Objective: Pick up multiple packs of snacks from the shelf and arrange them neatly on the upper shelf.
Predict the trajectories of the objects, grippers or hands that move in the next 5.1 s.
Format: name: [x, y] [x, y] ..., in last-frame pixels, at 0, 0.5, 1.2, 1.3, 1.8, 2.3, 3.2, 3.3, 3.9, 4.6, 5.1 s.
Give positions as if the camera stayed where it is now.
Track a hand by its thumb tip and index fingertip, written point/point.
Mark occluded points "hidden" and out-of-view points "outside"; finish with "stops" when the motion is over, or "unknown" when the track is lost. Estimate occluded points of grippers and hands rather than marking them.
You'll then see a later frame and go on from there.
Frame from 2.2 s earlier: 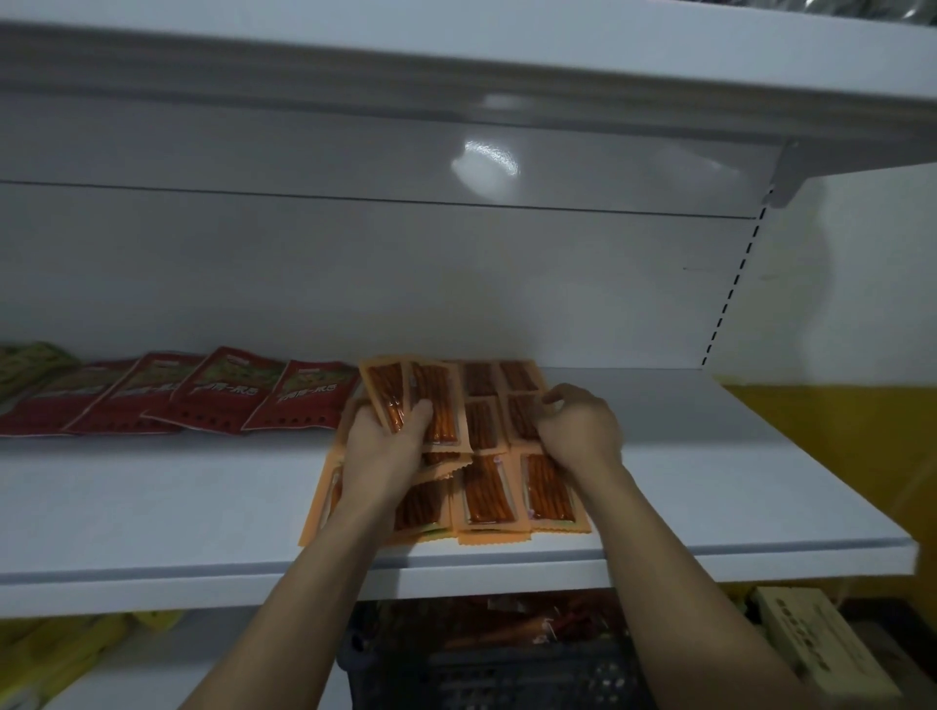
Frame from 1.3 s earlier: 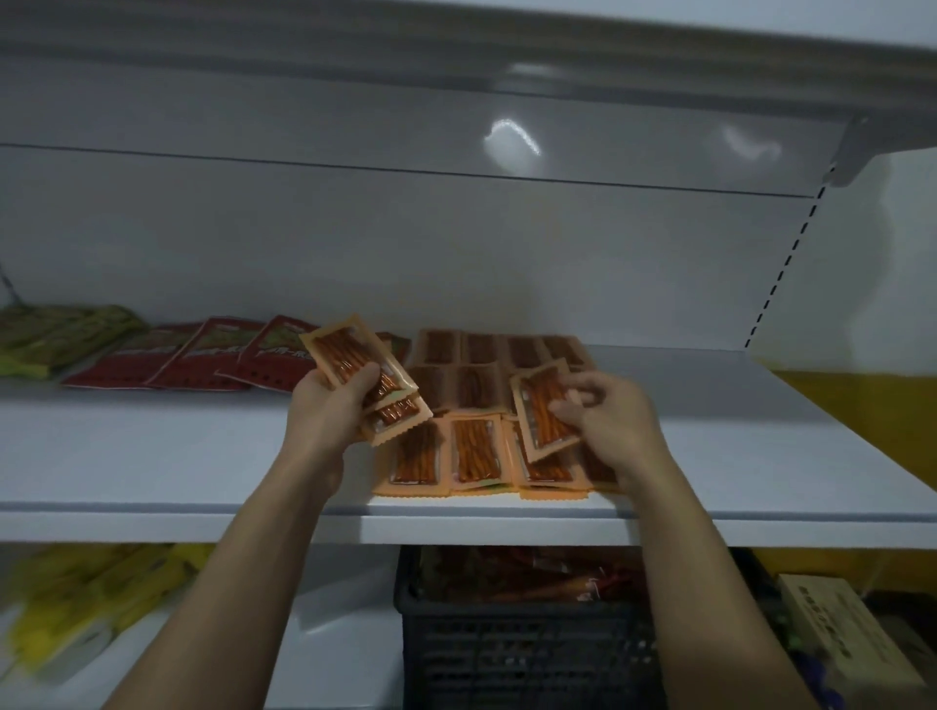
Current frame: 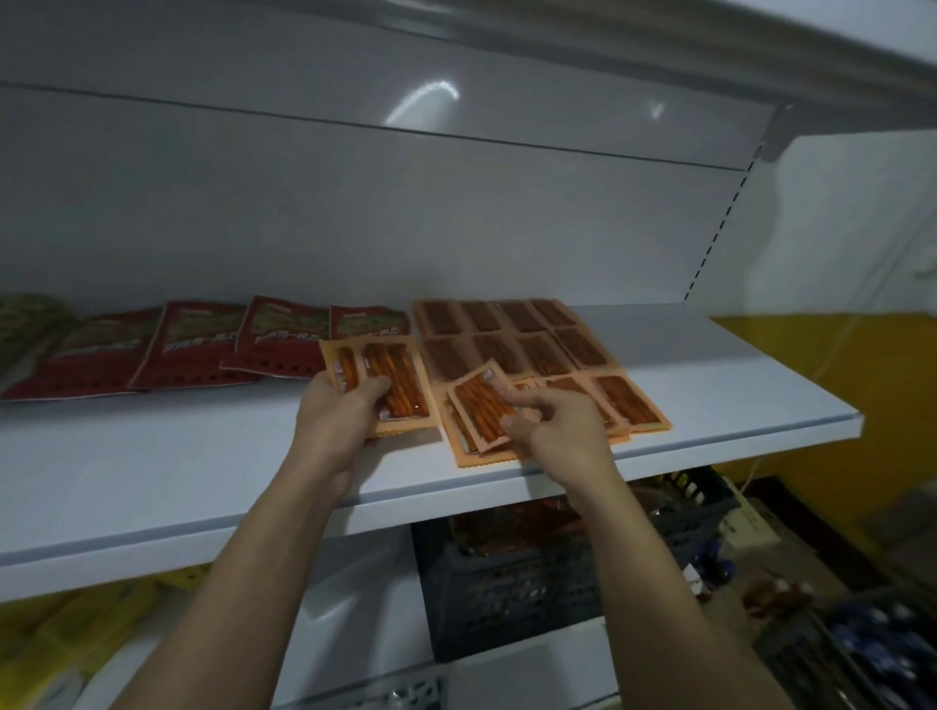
stack of orange snack packs: [381, 384] [386, 399] [436, 376] [447, 381] [466, 373] [553, 335] [576, 372] [580, 371] [554, 317] [484, 310] [477, 315]
orange snack stick pack: [485, 405] [469, 419] [481, 420] stops
orange snack stick pack: hidden hidden [540, 382] [532, 391] [526, 406] stops
orange snack stick pack: hidden hidden hidden hidden hidden [575, 328] [616, 396] stops
left hand: [382, 378]/[395, 374] [388, 393]/[382, 380] [444, 372]/[455, 373] [452, 373]/[458, 372] [478, 369]/[465, 365] [579, 307]/[560, 316] [593, 363]/[579, 357] [596, 362]/[580, 358] [521, 317]/[511, 309] [466, 350]/[463, 357] [462, 355]/[466, 355]
right hand: [502, 415]/[498, 389] [473, 397]/[489, 376] [546, 374]/[549, 352] [535, 385]/[538, 362] [528, 389]/[522, 361] [574, 335]/[574, 293] [625, 389]/[619, 373] [623, 389]/[616, 371] [563, 321]/[563, 293] [485, 308]/[486, 297] [481, 309]/[479, 311]

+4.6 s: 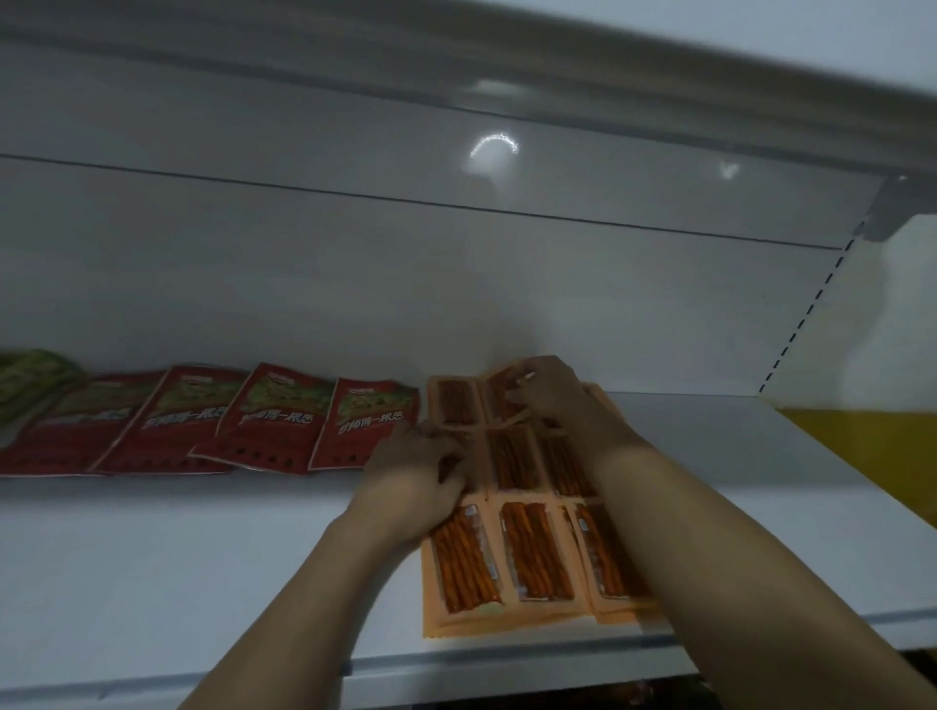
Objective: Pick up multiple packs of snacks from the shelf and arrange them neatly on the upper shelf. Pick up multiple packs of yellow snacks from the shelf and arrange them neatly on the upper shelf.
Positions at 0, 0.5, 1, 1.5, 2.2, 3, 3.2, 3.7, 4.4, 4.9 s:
left hand: [466, 461]/[468, 460] [461, 465]/[472, 459] [481, 452]/[460, 422] [438, 497]/[398, 442] outside unknown
right hand: [506, 396]/[510, 382] [500, 397]/[499, 397] [538, 422]/[551, 366] [459, 489]/[472, 407] outside unknown

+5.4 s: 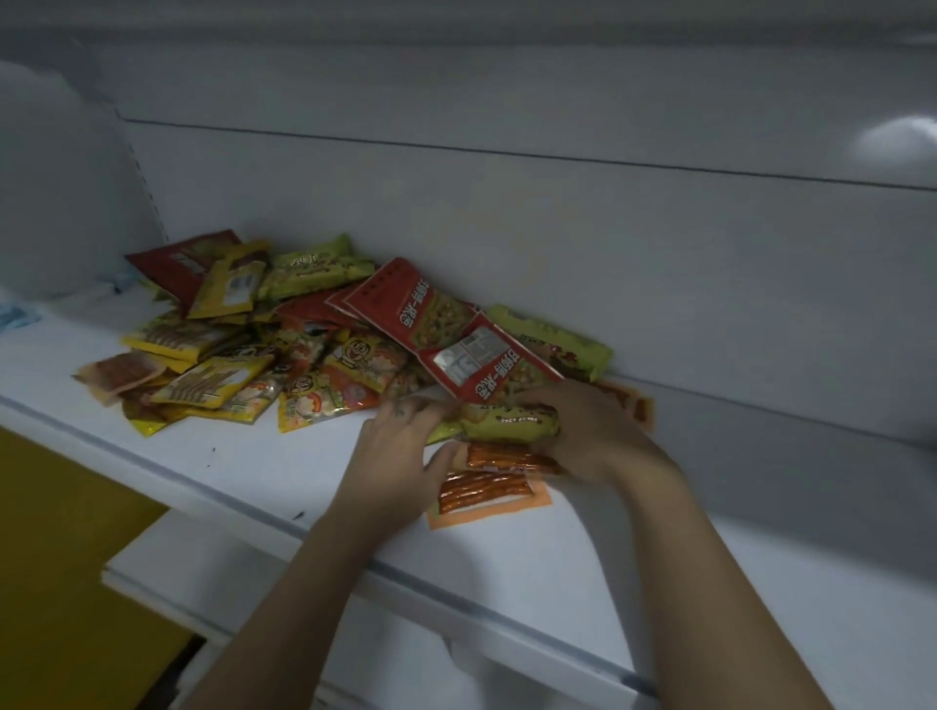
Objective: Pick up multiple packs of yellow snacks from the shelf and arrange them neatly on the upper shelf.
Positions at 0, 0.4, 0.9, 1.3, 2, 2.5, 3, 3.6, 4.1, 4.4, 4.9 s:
long yellow snack pack: [498, 423] [497, 405] [497, 411] [497, 376] [437, 350] [440, 378] [442, 383] [406, 364] [353, 353] [305, 354] [235, 346]
long yellow snack pack: [550, 341] [550, 341] [550, 341] [550, 341] [550, 341] [547, 346] [543, 338] [444, 350] [401, 358] [360, 344] [282, 340]
left hand: [454, 440]/[453, 399] [443, 433]/[435, 388] [419, 395]/[427, 410] [453, 367]/[447, 325] [456, 324]/[434, 348] [450, 341]/[447, 366] [458, 353]/[455, 362] [422, 332]/[424, 346] [386, 344]/[365, 328] [310, 312]/[311, 315] [249, 330]/[263, 316]
right hand: [533, 446]/[509, 396] [531, 412]/[522, 377] [535, 413]/[524, 388] [522, 376]/[507, 344] [574, 338]/[569, 308] [569, 366]/[584, 345] [524, 347]/[556, 322] [452, 375]/[427, 316] [378, 379]/[392, 316] [343, 357]/[355, 311] [254, 358]/[277, 295]

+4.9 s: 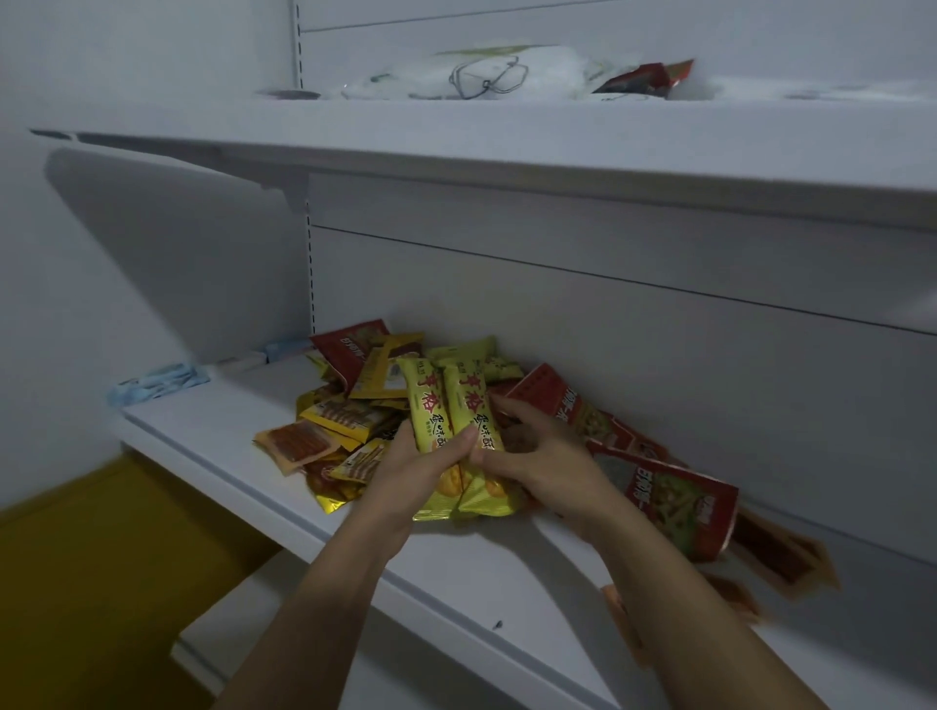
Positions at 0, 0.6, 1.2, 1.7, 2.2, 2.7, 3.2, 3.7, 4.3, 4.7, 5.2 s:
long yellow snack pack: [432, 436] [589, 443] outside outside outside outside outside outside outside outside outside
long yellow snack pack: [477, 436] [643, 444] outside hidden hidden hidden hidden outside outside outside outside
left hand: [479, 429]/[464, 413] [589, 449]/[575, 394] outside unknown
right hand: [471, 455]/[483, 396] [633, 470]/[649, 418] outside unknown

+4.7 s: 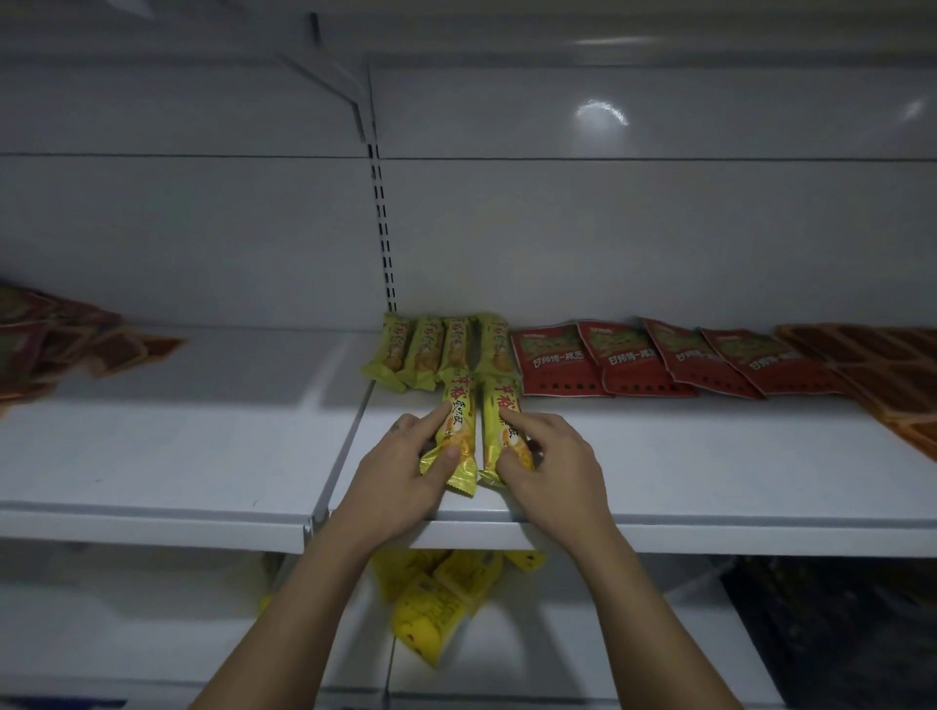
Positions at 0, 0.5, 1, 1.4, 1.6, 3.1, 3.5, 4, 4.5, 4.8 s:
left hand: [458, 442]/[453, 390] [453, 439]/[457, 407] [457, 436]/[461, 398] [459, 433]/[452, 394] [458, 430]/[453, 392] [451, 351]/[455, 364] [459, 352]/[469, 348] [425, 345]/[428, 338] [412, 368]/[433, 352] [409, 358]/[423, 353]
right hand: [505, 448]/[501, 404] [499, 446]/[495, 404] [492, 437]/[495, 398] [491, 440]/[495, 395] [497, 435]/[500, 391] [507, 356]/[503, 369] [507, 358]/[506, 368] [489, 351]/[486, 339] [463, 356]/[452, 344] [460, 354]/[452, 347]

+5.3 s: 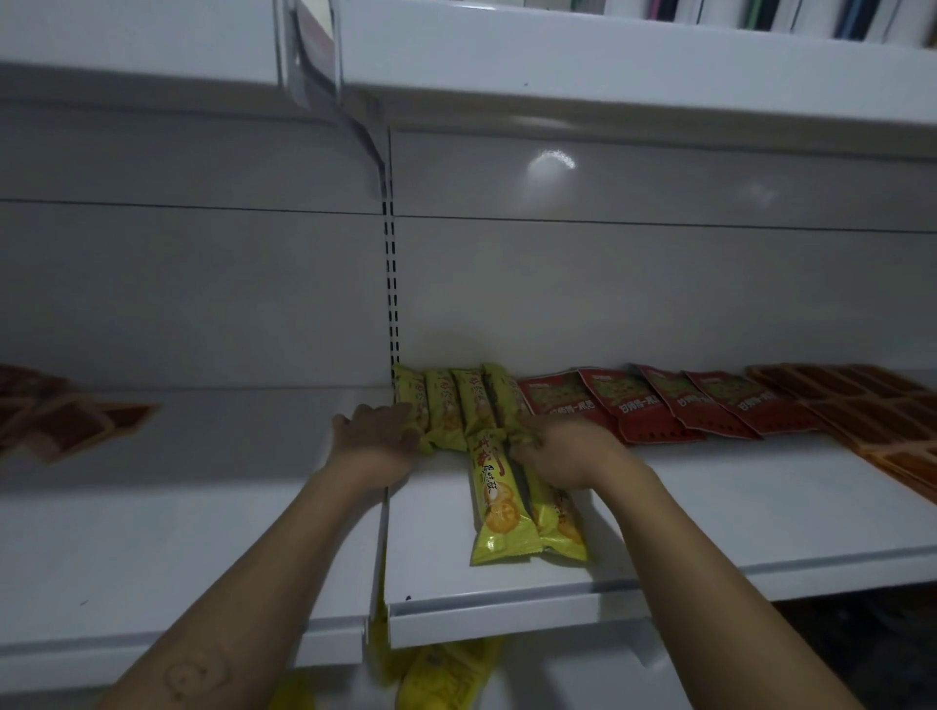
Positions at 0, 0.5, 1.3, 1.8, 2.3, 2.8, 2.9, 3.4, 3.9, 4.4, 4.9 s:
left hand: [412, 424]/[408, 408] [516, 486]/[497, 442] [493, 506]/[508, 473] [521, 514]/[507, 467] [522, 512]/[505, 464] [521, 502]/[488, 456] [485, 496]/[460, 450] outside outside outside outside
right hand: [511, 444]/[520, 420] [539, 475]/[545, 435] [536, 486]/[546, 453] [543, 487]/[540, 456] [555, 481]/[547, 451] [522, 478]/[523, 422] [495, 478]/[495, 412] [61, 569]/[94, 449] outside outside outside

